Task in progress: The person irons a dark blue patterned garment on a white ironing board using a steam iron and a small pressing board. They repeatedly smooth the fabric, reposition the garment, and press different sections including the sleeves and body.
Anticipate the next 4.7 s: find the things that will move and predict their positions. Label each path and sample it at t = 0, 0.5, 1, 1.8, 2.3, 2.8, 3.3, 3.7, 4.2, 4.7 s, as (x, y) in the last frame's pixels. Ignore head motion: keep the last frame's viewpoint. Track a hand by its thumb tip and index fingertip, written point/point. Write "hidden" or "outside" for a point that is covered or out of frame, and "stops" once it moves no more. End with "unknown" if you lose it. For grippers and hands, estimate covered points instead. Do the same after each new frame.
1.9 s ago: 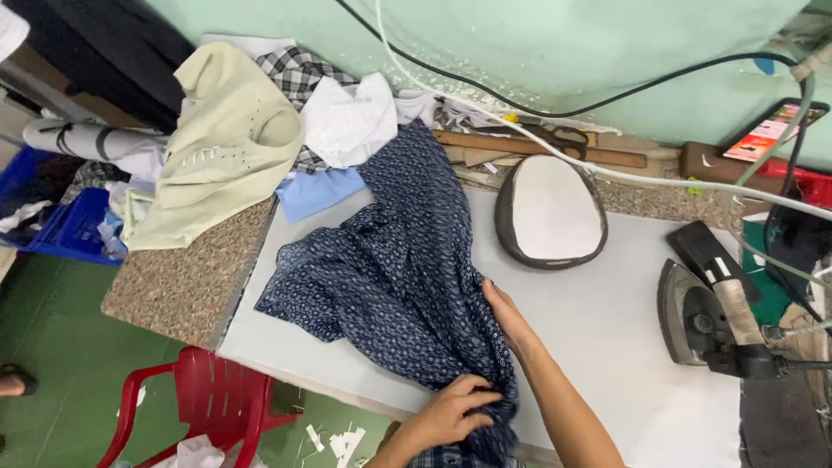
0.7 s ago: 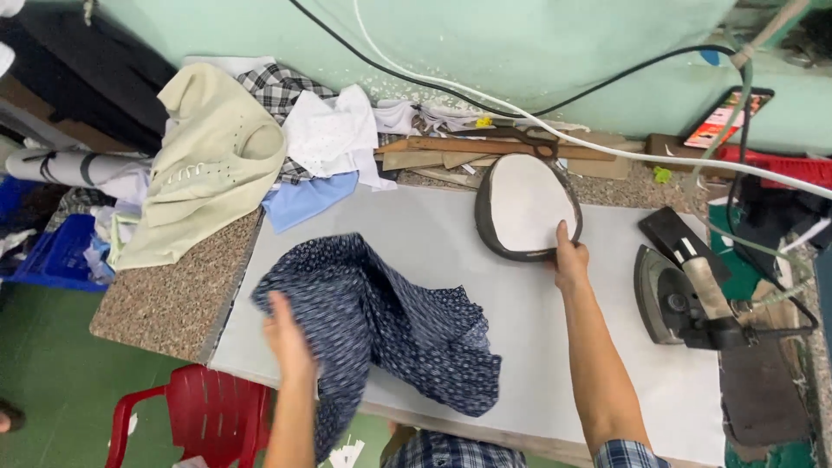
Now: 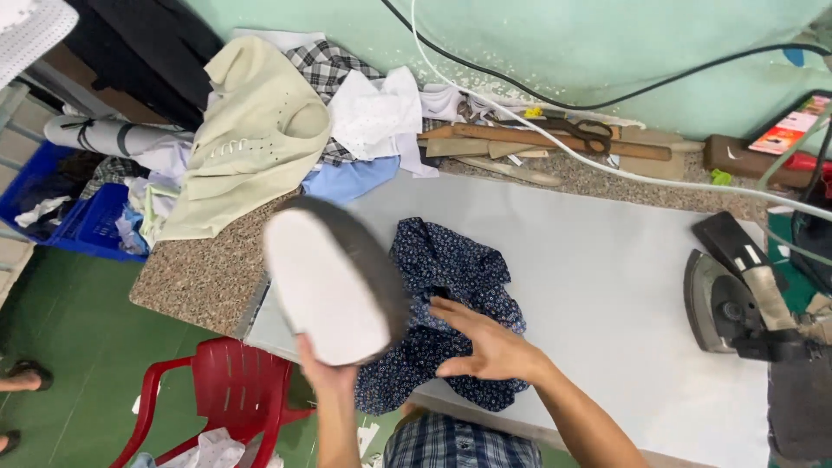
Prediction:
dark blue patterned shirt: (449, 306) (449, 306) (467, 315) (575, 256) (534, 277) (476, 310) (557, 314) (540, 316) (273, 316) (431, 302)
white-topped oval pressing pad: (333, 282) (186, 270) stops
steam iron: (738, 306) (738, 306) (739, 325) outside (829, 414) stops
left hand: (302, 332)/(312, 308) (276, 295)/(278, 292) (467, 337)/(459, 335) (450, 287)/(443, 275) (415, 322)/(406, 320) (365, 342)/(356, 307) (487, 331)/(476, 303) (425, 306)/(444, 305) (204, 288)/(189, 291) (527, 305)/(524, 305)
right hand: (439, 374)/(427, 308) (692, 302)/(703, 290) (736, 315)/(771, 312) outside (481, 373)/(505, 344) (611, 336)/(597, 311) (477, 382)/(496, 343) (501, 376)/(505, 372) (407, 363)/(380, 344) (582, 409)/(613, 379)

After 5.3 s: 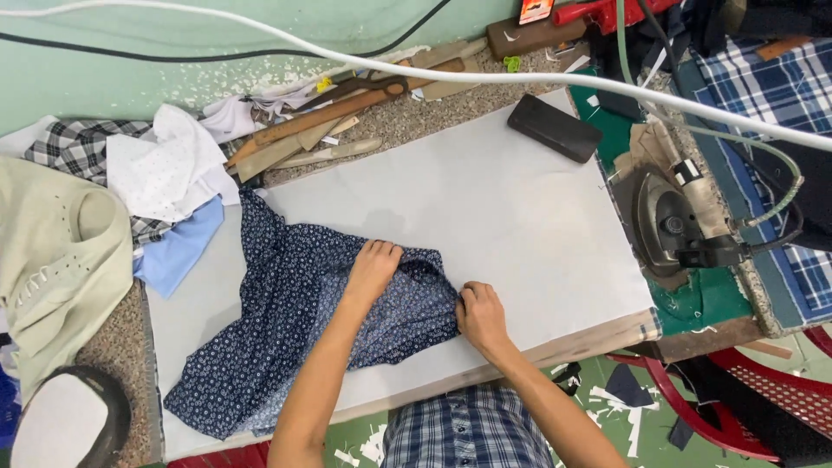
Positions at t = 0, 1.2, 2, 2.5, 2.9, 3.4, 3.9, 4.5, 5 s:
dark blue patterned shirt: (312, 312) (216, 370) (294, 296) (304, 298) stops
steam iron: (676, 221) (676, 221) (676, 221) (678, 217) (541, 293) (459, 291) (466, 291) (474, 284) (481, 292)
dark rectangular pressing block: (554, 127) (554, 127) (554, 127) (554, 127) (554, 127) (554, 127) (554, 127) (554, 127) (549, 147)
left hand: (393, 258)/(394, 254) (79, 448)/(78, 439) (436, 240)/(424, 220) (458, 308)/(446, 277) (436, 306)/(424, 278) (425, 317)/(408, 289) (407, 364)/(384, 343) (475, 170)/(478, 147) (543, 166)/(546, 132)
right hand: (459, 302)/(460, 292) (237, 404)/(250, 406) (662, 245)/(724, 213) (682, 194)/(690, 193) (529, 300)/(558, 292) (434, 273)/(460, 269) (436, 271)/(460, 269) (444, 274)/(458, 260) (439, 275)/(452, 270)

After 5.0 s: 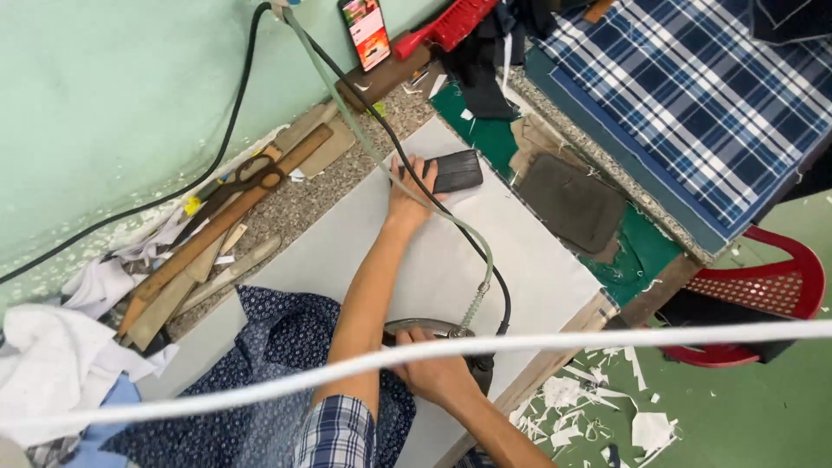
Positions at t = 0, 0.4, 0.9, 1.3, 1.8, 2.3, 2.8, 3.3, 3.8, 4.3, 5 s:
dark blue patterned shirt: (266, 396) (266, 396) (266, 396) (266, 396) (266, 396) (266, 396) (266, 396) (266, 396) (278, 424) outside outside
steam iron: (439, 354) (428, 355) (425, 369) (421, 371) (429, 371) (529, 293) (522, 272) (482, 252) stops
dark rectangular pressing block: (442, 173) (345, 283) outside outside outside (430, 348) (435, 218) (421, 202) stops
left hand: (444, 195)/(433, 163) (362, 312)/(336, 280) outside outside outside (457, 354)/(420, 348) (437, 281)/(415, 262) (451, 390)/(419, 364) outside outside outside
right hand: (389, 362)/(400, 348) (386, 360)/(407, 346) (383, 367)/(406, 359) (380, 368)/(408, 356) (392, 374)/(413, 361) (510, 299)/(521, 274) (502, 278)/(513, 252) (514, 276)/(495, 249) (358, 375)/(368, 341) (393, 400)/(399, 399) outside

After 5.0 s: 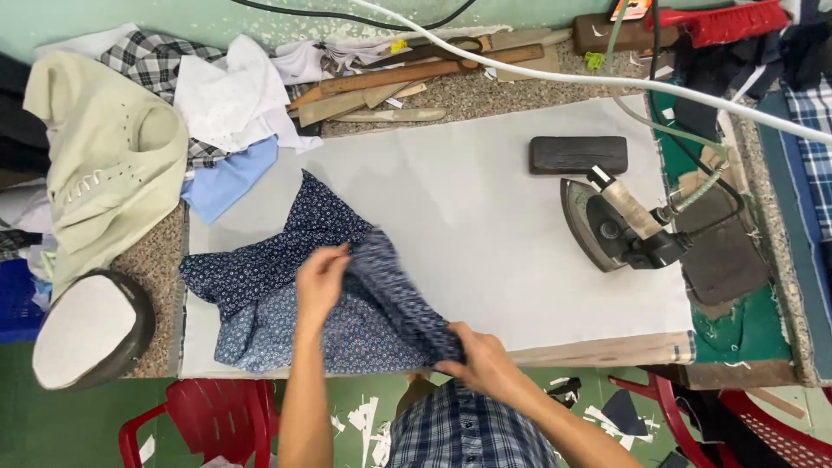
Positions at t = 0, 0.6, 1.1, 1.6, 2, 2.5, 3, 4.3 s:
dark blue patterned shirt: (312, 292) (231, 338) (355, 297) stops
steam iron: (615, 224) (615, 224) (615, 224) (615, 224) (612, 221) (516, 287) (481, 249) (476, 222)
dark rectangular pressing block: (577, 155) (577, 155) (577, 155) (577, 155) (577, 155) (577, 155) (577, 155) (376, 164)
left hand: (339, 265)/(343, 262) (250, 175)/(263, 177) (469, 256)/(456, 221) (482, 263)/(469, 225) (489, 317)/(467, 263) (462, 235)/(462, 213) (456, 208)/(464, 195) (372, 187)/(374, 165)
right hand: (439, 364)/(443, 344) (409, 378)/(406, 377) (472, 355)/(480, 363) (621, 253)/(650, 218) (601, 200)/(617, 183) (505, 278)/(527, 262) (463, 228)/(482, 239) (457, 197)/(478, 208)

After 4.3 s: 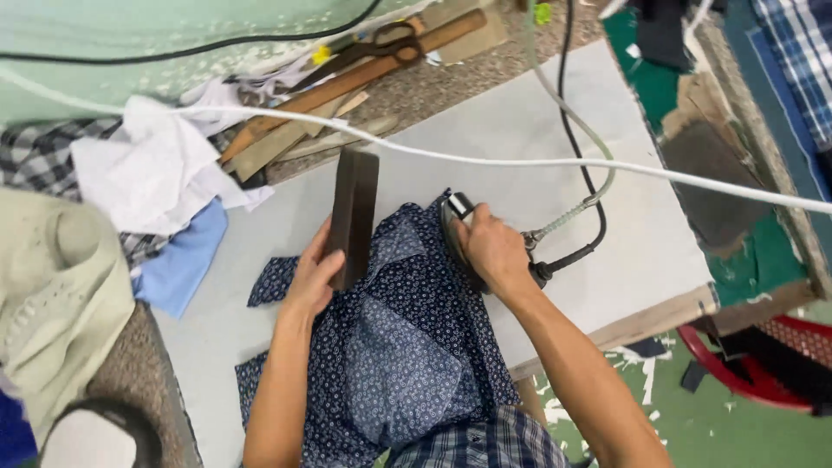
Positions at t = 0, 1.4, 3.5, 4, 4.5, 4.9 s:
dark blue patterned shirt: (377, 344) (377, 344) (365, 347) (355, 356) (325, 330) (356, 241)
steam iron: (478, 244) (475, 219) (662, 196) stops
dark rectangular pressing block: (352, 217) (517, 315) (568, 107) stops
left hand: (358, 249)/(349, 215) (543, 327)/(512, 311) (495, 321)/(459, 311) (448, 317)/(447, 325) (366, 280)/(363, 271) (59, 453)/outside
right hand: (451, 225)/(475, 228) (445, 185)/(465, 180) unknown

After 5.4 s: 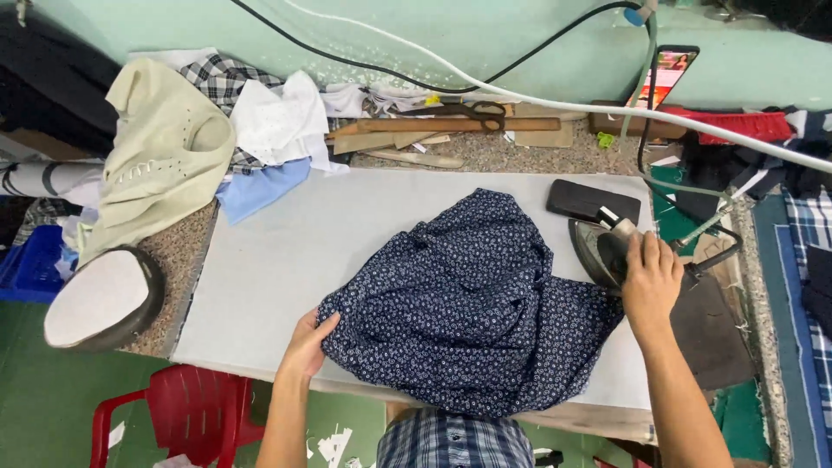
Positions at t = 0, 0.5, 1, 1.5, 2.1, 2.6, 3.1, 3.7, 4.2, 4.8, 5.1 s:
dark blue patterned shirt: (468, 312) (453, 326) (387, 363) (420, 144) (374, 229) (364, 236) (364, 236) (346, 228) (348, 223) (352, 232) (352, 232)
steam iron: (618, 255) (619, 257) (619, 257) (619, 257) (619, 257) (619, 257) (612, 264) (603, 263) stops
left hand: (343, 316)/(341, 304) (326, 376)/(334, 348) (237, 298)/(246, 276) (163, 161)/(180, 161) (255, 315)/(255, 314) (360, 307)/(345, 273) (502, 399)/(504, 365) (454, 308)/(441, 296) (465, 302)/(455, 282) (462, 311)/(450, 279) (481, 315)/(462, 283)
right hand: (639, 256)/(636, 233) (471, 292)/(471, 287) (597, 286)/(585, 269) (702, 200)/(689, 193) (510, 377)/(495, 359) (581, 288)/(580, 276) (606, 250)/(630, 245) (448, 223)/(470, 220) (395, 213)/(392, 209) (464, 312)/(472, 283) (585, 293)/(613, 256)

